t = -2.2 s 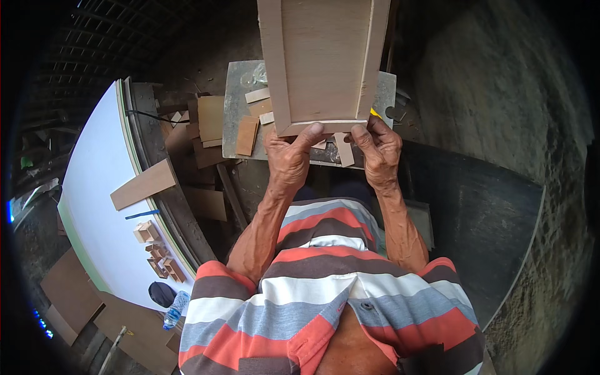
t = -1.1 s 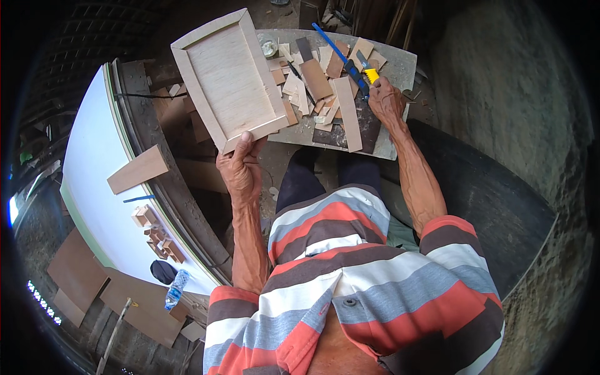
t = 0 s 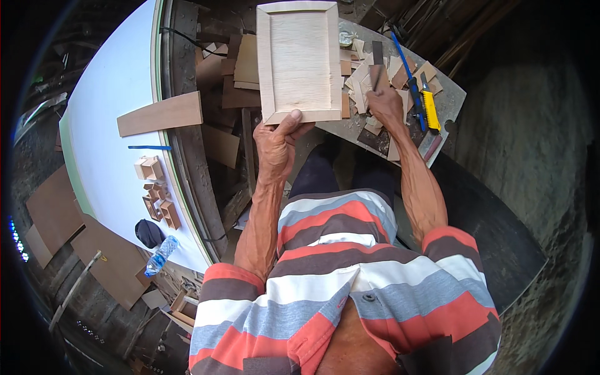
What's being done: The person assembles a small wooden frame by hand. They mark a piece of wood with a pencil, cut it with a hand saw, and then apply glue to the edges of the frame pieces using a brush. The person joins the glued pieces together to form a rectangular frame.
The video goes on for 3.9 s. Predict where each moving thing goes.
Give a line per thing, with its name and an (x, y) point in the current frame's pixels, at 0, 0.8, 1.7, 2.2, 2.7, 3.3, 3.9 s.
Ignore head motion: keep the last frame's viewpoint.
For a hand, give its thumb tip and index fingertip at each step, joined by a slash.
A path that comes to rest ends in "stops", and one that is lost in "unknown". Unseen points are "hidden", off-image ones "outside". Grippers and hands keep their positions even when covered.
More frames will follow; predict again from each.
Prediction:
rectangular wooden frame panel: (299, 62) (404, 62) (438, 65) (436, 64) (435, 63) (419, 77) (418, 76)
thin mitred wooden strip: (305, 116) (378, 99) (394, 113) (394, 111) (394, 110) (389, 111) (388, 111)
black marking pen: (377, 81) (485, 156) (477, 179) (476, 171) (475, 167) (477, 165) (471, 159)
left hand: (296, 114)/(294, 100) (373, 90)/(374, 82) (396, 108)/(393, 93) (397, 105)/(393, 89) (397, 104)/(393, 89) (388, 100)/(387, 92) (389, 103)/(385, 91)
right hand: (372, 94)/(375, 100) (464, 134)/(461, 128) (443, 152)/(445, 147) (441, 147)/(443, 141) (441, 145)/(443, 140) (444, 146)/(442, 143) (436, 147)/(436, 141)

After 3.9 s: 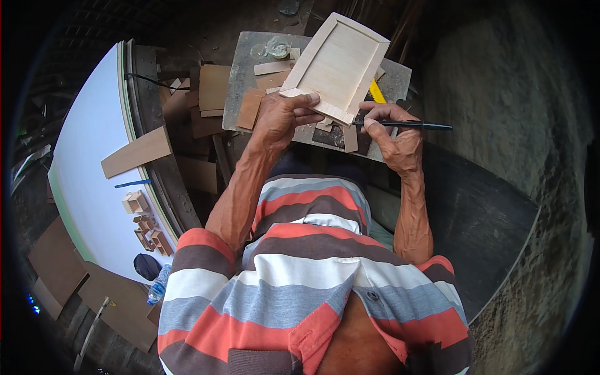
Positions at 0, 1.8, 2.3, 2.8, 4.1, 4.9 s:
rectangular wooden frame panel: (337, 66) (266, 94) stops
thin mitred wooden strip: (319, 105) (271, 126) (276, 119) (290, 111) (336, 123) (381, 126)
black marking pen: (403, 124) (336, 86) stops
small blue hand saw: (355, 76) (355, 76) (355, 76) (355, 76) (393, 89) (386, 161)
left hand: (314, 97)/(314, 88) (265, 125)/(267, 121) (264, 128)/(268, 127) (286, 111)/(287, 112) (336, 126)/(323, 105) (382, 130)/(376, 109)
right hand: (367, 124)/(367, 118) (290, 131)/(290, 119) (297, 128)/(298, 118) (319, 124)/(325, 113) (383, 120)/(391, 120) (378, 186)/(389, 173)

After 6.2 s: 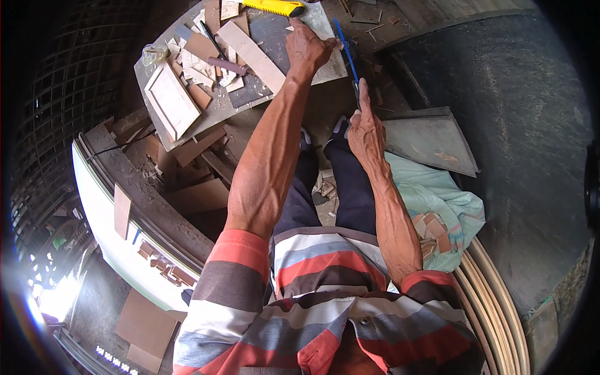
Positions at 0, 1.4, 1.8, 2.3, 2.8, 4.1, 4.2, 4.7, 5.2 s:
small blue hand saw: (353, 73) (347, 61) (346, 60) (349, 65) (350, 68) (344, 53) (344, 52) (345, 61) (341, 43)
right hand: (361, 115)/(365, 80) (354, 113)/(358, 81) (352, 111)/(360, 78) (356, 112)/(366, 81) (355, 115)/(361, 84) (350, 112)/(357, 69) (349, 112)/(357, 68) (351, 119)/(361, 76) (350, 104)/(359, 63)

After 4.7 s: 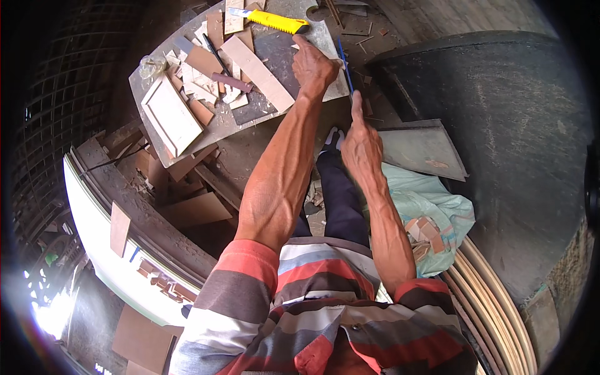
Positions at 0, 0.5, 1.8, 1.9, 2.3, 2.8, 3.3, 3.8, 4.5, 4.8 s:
small blue hand saw: (349, 82) (346, 65) (352, 86) (346, 64) (346, 61) (344, 73) (346, 64) (351, 91) (349, 87) (348, 68)
right hand: (352, 135)/(361, 95) (351, 121)/(359, 82) (358, 136)/(365, 95) (354, 119)/(360, 81) (354, 113)/(360, 76) (350, 117)/(356, 80) (350, 113)/(357, 75) (356, 145)/(364, 105) (357, 139)/(364, 99) (354, 123)/(358, 86)

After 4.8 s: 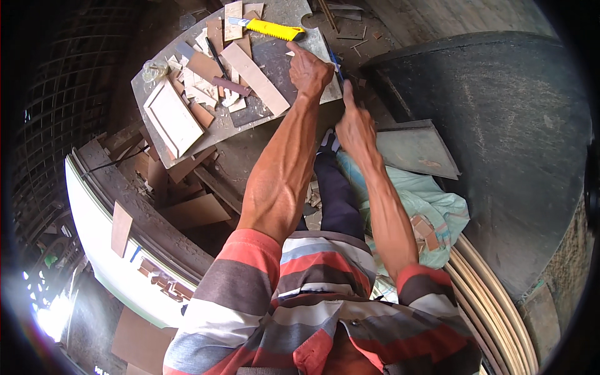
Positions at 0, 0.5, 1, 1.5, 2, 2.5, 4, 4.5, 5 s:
small blue hand saw: (339, 73) (339, 72) (338, 76) (342, 97) (344, 96) (338, 70) (335, 69) (345, 103) (343, 91)
left hand: (324, 66)/(294, 50) (326, 68)/(297, 51) (323, 67)/(296, 52) (322, 66)/(294, 51) (324, 67)/(295, 51) (324, 68)/(297, 51) (331, 69)/(305, 53) (329, 70)/(310, 57) (333, 68)/(311, 56)
right hand: (346, 125)/(350, 90) (345, 123)/(349, 85) (348, 127)/(351, 89) (351, 140)/(354, 106) (351, 135)/(354, 107) (348, 123)/(349, 86) (344, 114)/(346, 80) (352, 144)/(357, 113) (350, 137)/(354, 100)

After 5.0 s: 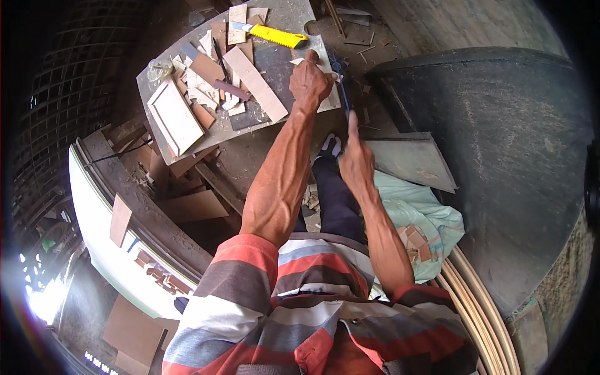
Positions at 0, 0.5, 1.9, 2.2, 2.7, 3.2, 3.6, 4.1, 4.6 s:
small blue hand saw: (345, 99) (343, 83) (343, 84) (343, 89) (348, 116) (342, 82) (342, 88) (348, 114) (345, 105)
right hand: (348, 146)/(354, 110) (347, 135)/(352, 102) (346, 136)/(351, 96) (345, 139)/(352, 103) (347, 155)/(355, 121) (345, 134)/(352, 96) (344, 137)/(351, 103) (348, 147)/(354, 115) (344, 147)/(353, 112)

